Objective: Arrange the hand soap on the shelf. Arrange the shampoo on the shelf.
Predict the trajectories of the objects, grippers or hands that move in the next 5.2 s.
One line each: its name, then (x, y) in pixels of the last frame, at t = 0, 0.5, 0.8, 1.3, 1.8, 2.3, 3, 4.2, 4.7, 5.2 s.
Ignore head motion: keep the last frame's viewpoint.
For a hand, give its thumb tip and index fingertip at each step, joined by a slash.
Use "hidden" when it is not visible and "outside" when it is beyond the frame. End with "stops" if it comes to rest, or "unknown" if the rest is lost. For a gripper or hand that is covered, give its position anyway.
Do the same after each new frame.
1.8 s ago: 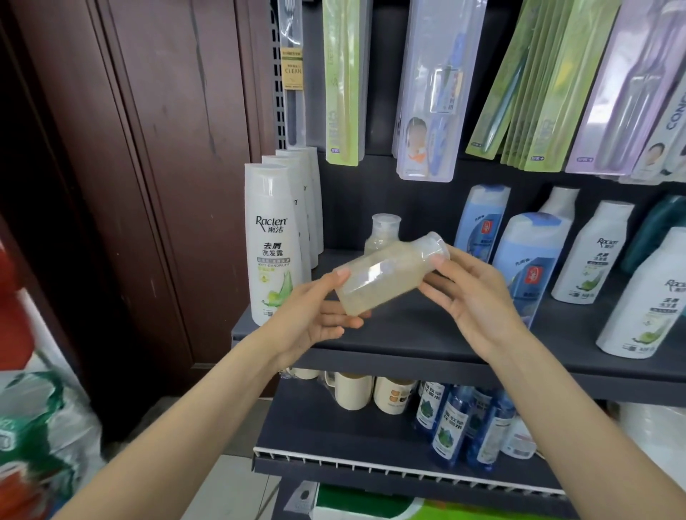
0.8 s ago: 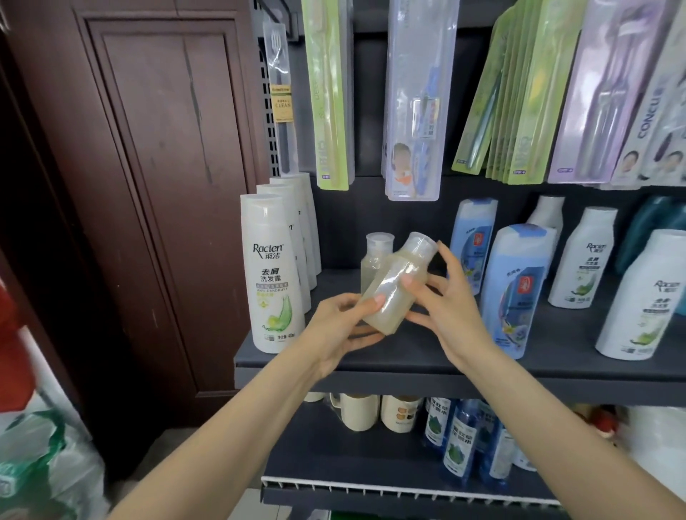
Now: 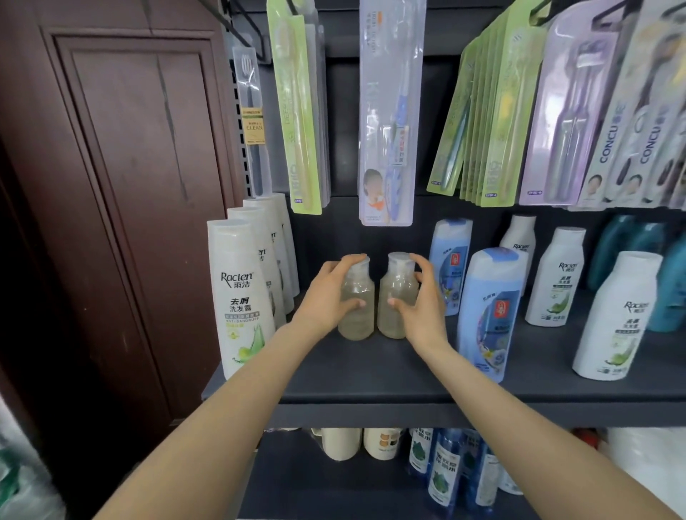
clear bottle of yellowish hand soap: (398, 297) (389, 284) (375, 271) (360, 254) (346, 278) stops
clear bottle of yellowish hand soap: (357, 301) (359, 299) (359, 301) (359, 301) (360, 300) (345, 313) stops
white shampoo bottle with light green picture: (242, 299) (242, 299) (242, 299) (242, 299) (242, 299) (242, 299) (240, 305) (210, 304) (184, 297) (201, 306)
left hand: (364, 300)/(365, 253) (363, 299)/(365, 255) (366, 300)/(366, 254) (365, 299)/(364, 254) (365, 300)/(351, 247) (259, 274)/(262, 257) (206, 289)/(211, 256) (172, 362)/(183, 307) (114, 337)/(114, 273) (125, 356)/(122, 304)
right hand: (390, 300)/(407, 256) (392, 285)/(406, 265) (379, 277)/(385, 259) (367, 269)/(370, 253) (385, 276)/(378, 268) (331, 261)/(316, 254) (191, 250)/(242, 217) (191, 274)/(205, 207) (206, 299)/(200, 262) (227, 310)/(217, 274)

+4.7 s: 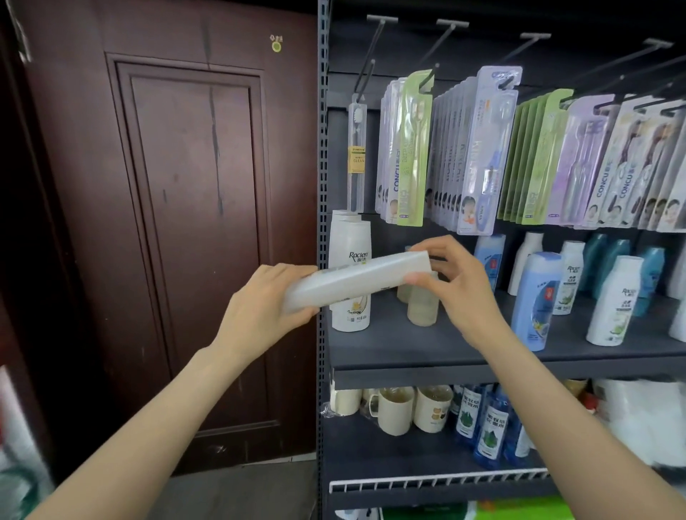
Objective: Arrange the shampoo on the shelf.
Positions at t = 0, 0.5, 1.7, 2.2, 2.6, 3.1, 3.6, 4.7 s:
white shampoo bottle with light green picture: (357, 281) (368, 288) (376, 287) (365, 296) stops
white shampoo bottle with brown picture: (352, 268) (352, 268) (352, 268) (352, 268) (352, 268) (352, 268) (337, 271) (233, 291)
left hand: (316, 308)/(316, 263) (317, 323)/(310, 286) (366, 313)/(356, 288) (373, 292)/(360, 265) (373, 288)/(361, 264) (335, 233)/(351, 207) (338, 240)/(329, 212) (169, 303)/(165, 276)
right hand: (405, 276)/(411, 252) (423, 283)/(433, 257) (394, 251)/(387, 227) (376, 247)/(372, 228) (371, 246)/(368, 228) (355, 232)/(355, 227) (356, 235)/(356, 225) (260, 303)/(252, 273)

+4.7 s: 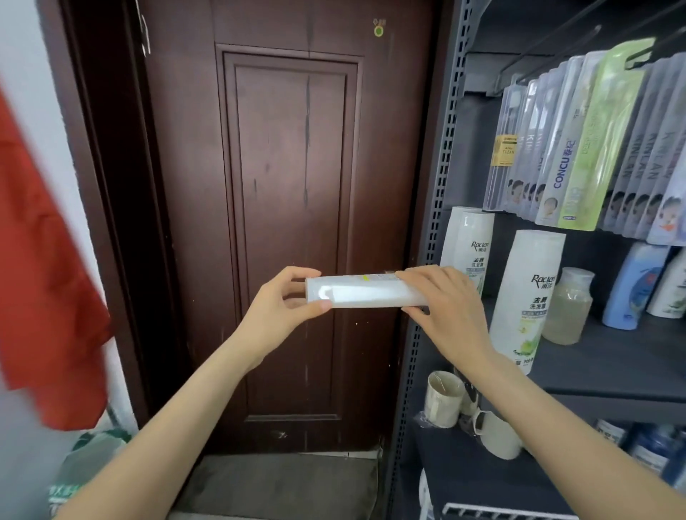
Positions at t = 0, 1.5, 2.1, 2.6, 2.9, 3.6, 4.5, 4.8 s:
white shampoo bottle with brown picture: (375, 291) (454, 256) (488, 276) (495, 277) (496, 276) (463, 266) stops
white shampoo bottle with dark green leaves: (463, 275) (463, 275) (463, 275) (463, 275) (463, 275) (463, 275) (443, 253) (420, 261)
left hand: (329, 301)/(320, 272) (453, 236)/(443, 212) (502, 236)/(483, 215) (497, 253)/(502, 217) (495, 248)/(491, 213) (431, 216)/(439, 208) (450, 232)/(439, 215) (435, 232)/(426, 215)
right hand: (406, 306)/(403, 273) (511, 229)/(505, 210) (530, 241)/(523, 224) (529, 255)/(526, 222) (529, 251)/(526, 222) (453, 220)/(457, 205) (477, 242)/(478, 211) (465, 236)/(469, 208)

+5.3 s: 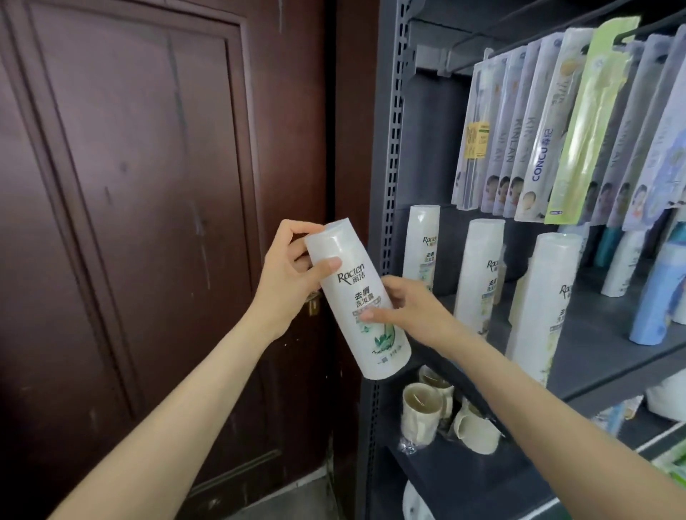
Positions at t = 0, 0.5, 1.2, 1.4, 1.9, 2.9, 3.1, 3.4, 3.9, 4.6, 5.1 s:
white shampoo bottle with dark green leaves: (358, 300) (353, 297) (323, 289) (323, 286) (348, 262) (453, 264) (453, 264) (459, 262) (456, 257) stops
white shampoo bottle with dark green leaves: (421, 249) (421, 249) (421, 249) (421, 249) (421, 249) (421, 249) (421, 249) (421, 249) (421, 249) (416, 257) (404, 275)
left hand: (340, 262)/(322, 234) (308, 296)/(299, 285) (258, 298)/(250, 277) (258, 294)/(250, 268) (318, 251)/(295, 208) (456, 239)/(433, 222) (444, 249)/(435, 223) (449, 245)/(441, 222) (408, 224)/(428, 196) (418, 222)/(414, 209) (378, 227)/(379, 209)
right hand: (359, 317)/(358, 295) (366, 313)/(367, 281) (383, 308)/(384, 264) (378, 302)/(382, 262) (382, 301)/(383, 265) (492, 229)/(478, 220) (490, 229)/(475, 221) (486, 228)/(472, 221) (484, 227)/(470, 221) (484, 228)/(469, 219) (399, 269)/(392, 234)

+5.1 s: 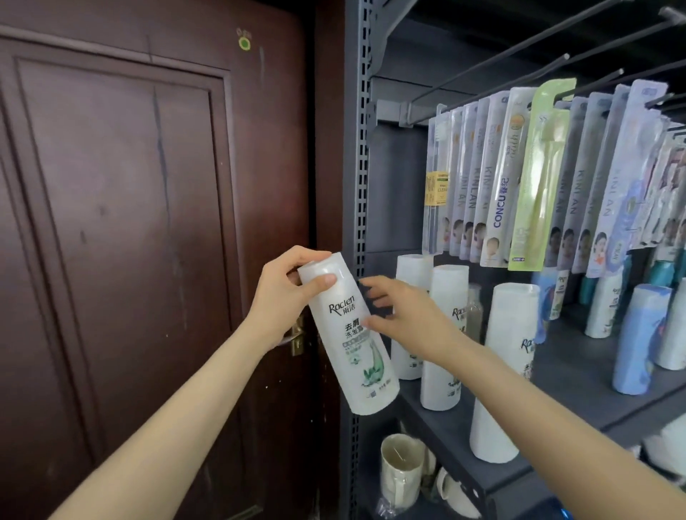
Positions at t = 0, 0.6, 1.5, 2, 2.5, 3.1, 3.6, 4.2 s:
white shampoo bottle with dark green leaves: (349, 333) (286, 341) (299, 335) (340, 296) (376, 299) (381, 302) stops
left hand: (333, 276)/(333, 259) (236, 350)/(230, 320) (259, 302)/(245, 270) (346, 282)/(326, 244) (382, 284)/(368, 258) (383, 305)/(365, 254) (387, 304)/(374, 253) (374, 279)/(374, 269)
right hand: (357, 320)/(351, 282) (340, 352)/(330, 314) (327, 369)/(329, 328) (403, 269)/(396, 248) (449, 279)/(431, 264) (448, 279)/(430, 267) (447, 280)/(431, 269) (438, 268)/(427, 263)

